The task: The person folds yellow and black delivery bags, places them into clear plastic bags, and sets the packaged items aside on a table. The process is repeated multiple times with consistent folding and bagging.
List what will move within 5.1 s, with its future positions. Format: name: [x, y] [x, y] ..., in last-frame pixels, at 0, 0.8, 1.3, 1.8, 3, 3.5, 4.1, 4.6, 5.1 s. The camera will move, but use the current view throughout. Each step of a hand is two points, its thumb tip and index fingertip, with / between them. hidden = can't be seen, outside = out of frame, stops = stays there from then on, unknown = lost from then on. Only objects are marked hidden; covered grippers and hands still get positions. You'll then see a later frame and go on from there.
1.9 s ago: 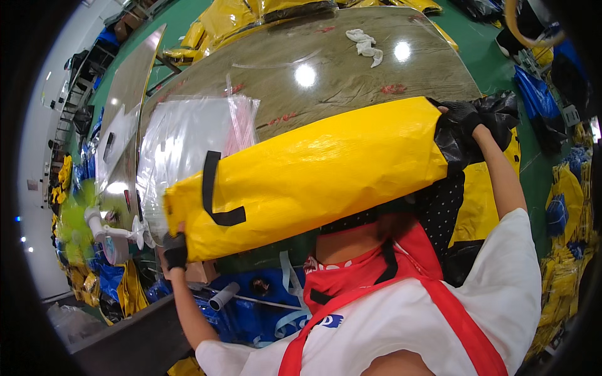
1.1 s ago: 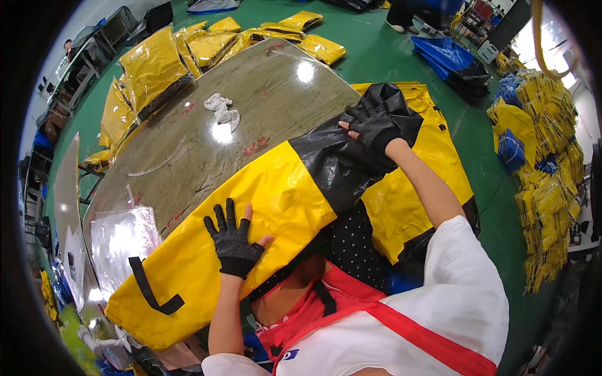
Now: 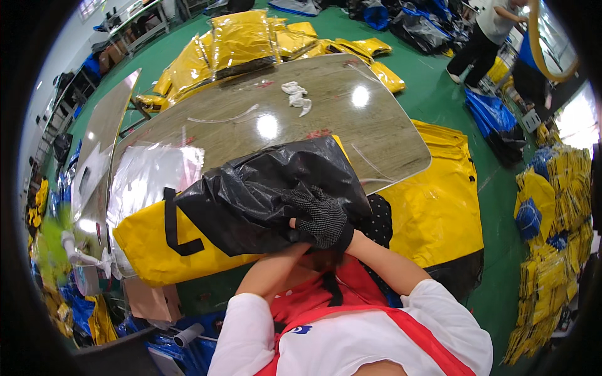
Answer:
yellow and black delivery bag: [259, 202] [242, 216] [247, 217] [290, 197] [348, 130] [333, 184] [330, 184] [345, 211] [330, 220]
clear plastic bag: [153, 183] [153, 183] [153, 183] [153, 183] [153, 183] [153, 183] [157, 202] [224, 170] [225, 172]
left hand: [349, 210]/[348, 186] [217, 227]/[211, 206] [144, 247]/[146, 245] [296, 164]/[297, 152] [300, 194]/[290, 165] [296, 104]/[293, 98] [179, 186]/[177, 175] [259, 203]/[256, 182] [248, 184]/[252, 173]
right hand: [297, 223]/[291, 204] [236, 234]/[234, 202] [238, 228]/[234, 190] [243, 236]/[236, 211] [384, 170]/[384, 161] [366, 211]/[372, 196] [371, 211]/[370, 198] [392, 237]/[392, 214] [378, 242]/[375, 220]

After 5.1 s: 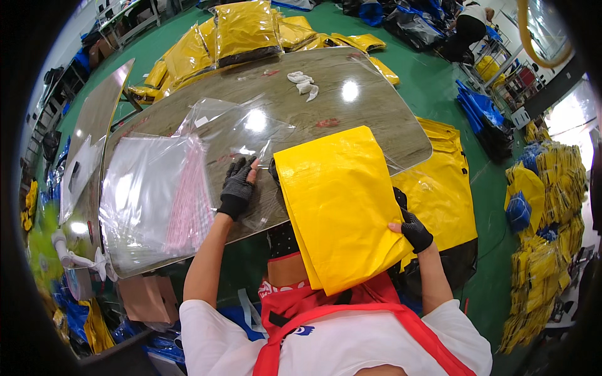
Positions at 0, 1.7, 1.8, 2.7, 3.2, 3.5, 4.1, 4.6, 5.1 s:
yellow and black delivery bag: [340, 207] [304, 236] [307, 235] [304, 241] [310, 236] [306, 234] [308, 244] [325, 248] [319, 248]
clear plastic bag: [240, 155] [303, 145] [303, 149] [297, 172] [282, 150] [278, 148] [311, 157] [333, 179] [335, 214]
left hand: [255, 172]/[257, 160] [254, 205]/[258, 205] [255, 205]/[259, 208] [273, 286]/[269, 264] [273, 265]/[265, 252] [252, 230]/[236, 221] [272, 276]/[275, 256] [282, 255]/[285, 240] [277, 243]/[283, 232]
right hand: [390, 227]/[384, 207] [362, 206]/[352, 209] [365, 203]/[354, 206] [350, 278]/[353, 257] [313, 95]/[316, 81] [325, 103]/[328, 103] [350, 281]/[343, 259] [370, 256]/[357, 239] [361, 244]/[356, 219]

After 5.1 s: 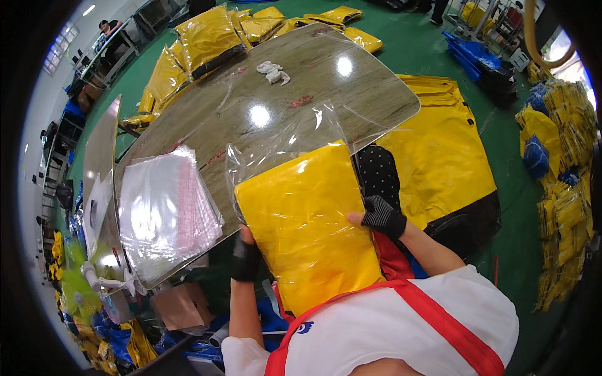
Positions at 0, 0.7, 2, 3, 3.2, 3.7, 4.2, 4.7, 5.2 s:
yellow and black delivery bag: [309, 226] [311, 219] [279, 145] [291, 117] [291, 118] [266, 175] [300, 218] [296, 211] [290, 198]
clear plastic bag: [296, 188] [308, 206] [274, 144] [291, 117] [293, 113] [262, 156] [297, 209] [294, 206] [288, 194]
left hand: [266, 227]/[274, 217] [246, 197]/[258, 187] [393, 202]/[394, 150] [262, 155]/[230, 121] [197, 154]/[205, 99] [58, 195]/[87, 164] [233, 155]/[241, 159] [235, 152]/[242, 152] [214, 148]/[227, 147]
right hand: [349, 214]/[341, 190] [348, 193]/[348, 160] [350, 173]/[349, 146] [391, 97]/[400, 48] [378, 62]/[364, 64] [436, 9]/[436, 4] [262, 161]/[270, 155] [242, 149]/[243, 145] [309, 122]/[312, 126]

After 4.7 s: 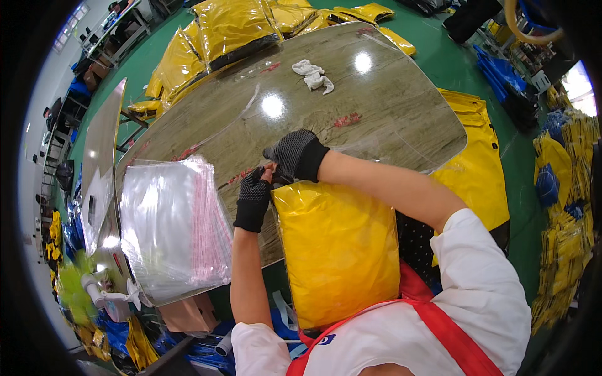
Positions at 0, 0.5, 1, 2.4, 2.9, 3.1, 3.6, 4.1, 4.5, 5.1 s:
yellow and black delivery bag: [339, 252] [335, 239] [356, 226] outside outside outside hidden hidden hidden hidden
yellow and black delivery bag: [473, 169] [473, 169] [473, 169] [464, 189] [478, 181] [512, 166] [407, 180] [404, 177] [329, 190] [347, 158]
clear plastic bag: [337, 246] [333, 234] [356, 224] outside outside outside hidden hidden hidden hidden
left hand: [267, 170]/[274, 168] [245, 169]/[260, 166] [206, 212]/[227, 202] [214, 78]/[204, 62] [452, 248]/[459, 226] [361, 138]/[373, 142] [308, 177]/[274, 154] [222, 139]/[208, 126] [132, 205]/[119, 204] [266, 181]/[249, 153]
right hand: [276, 166]/[276, 160] [359, 145]/[359, 148] [428, 150]/[402, 144] [394, 178]/[406, 169] [492, 160]/[485, 155] [498, 173]/[490, 153] [291, 365]/[271, 361] [336, 279]/[324, 265] [454, 128]/[459, 124] [440, 124]/[448, 114]

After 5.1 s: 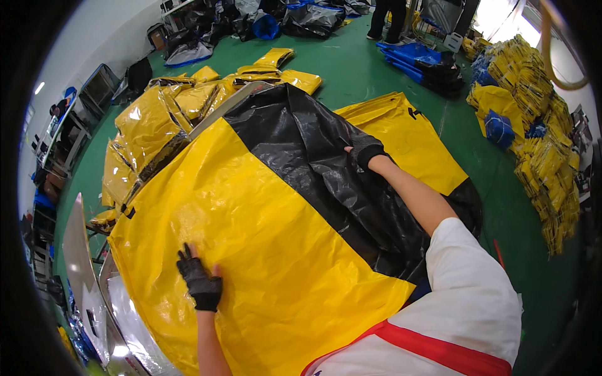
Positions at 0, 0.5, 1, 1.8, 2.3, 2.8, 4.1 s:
yellow and black delivery bag: [273, 221] [275, 222] [231, 229] [249, 272] [254, 287] [274, 280] [290, 230]
left hand: [214, 267]/[191, 249] [226, 267]/[203, 248] [286, 269]/[266, 241] [247, 278]/[238, 265] [222, 299]/[208, 287] [190, 358]/[180, 347] [326, 249]/[300, 217]
right hand: [345, 149]/[350, 134] [371, 153]/[362, 137] [247, 90]/[240, 74] [343, 215]/[326, 212] [276, 252]/[260, 208] [333, 309]/[327, 310] [328, 133]/[318, 115]

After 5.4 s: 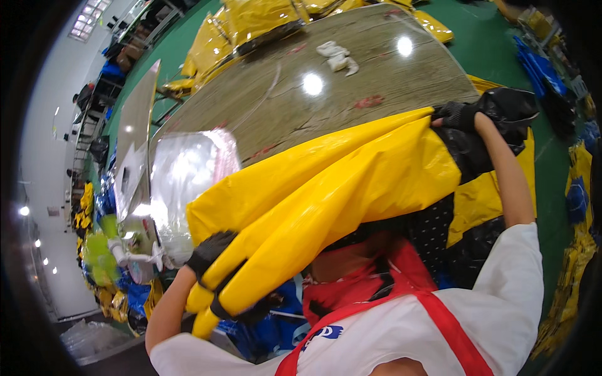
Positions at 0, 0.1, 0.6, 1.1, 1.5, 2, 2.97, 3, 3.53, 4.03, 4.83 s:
yellow and black delivery bag: [343, 188] [335, 194] [328, 188] [363, 171] [378, 161] [360, 163] [281, 196] [285, 195] [306, 200] [371, 164] [376, 172]
left hand: [236, 258]/[237, 239] [212, 275]/[208, 257] [192, 237]/[192, 239] [367, 180]/[355, 143] [370, 176]/[355, 140] [422, 158]/[415, 123] [259, 203]/[250, 182] [240, 213]/[229, 192] [176, 228]/[186, 220] [403, 134]/[391, 115] [394, 136]/[412, 117]
right hand: [430, 124]/[428, 117] [434, 123]/[433, 117] [430, 121]/[436, 111] [460, 120]/[467, 74] [470, 125]/[477, 118] [495, 148]/[491, 142] [286, 213]/[278, 181] [291, 216]/[283, 183] [292, 209]/[284, 188] [327, 212]/[325, 187] [427, 156]/[430, 136]

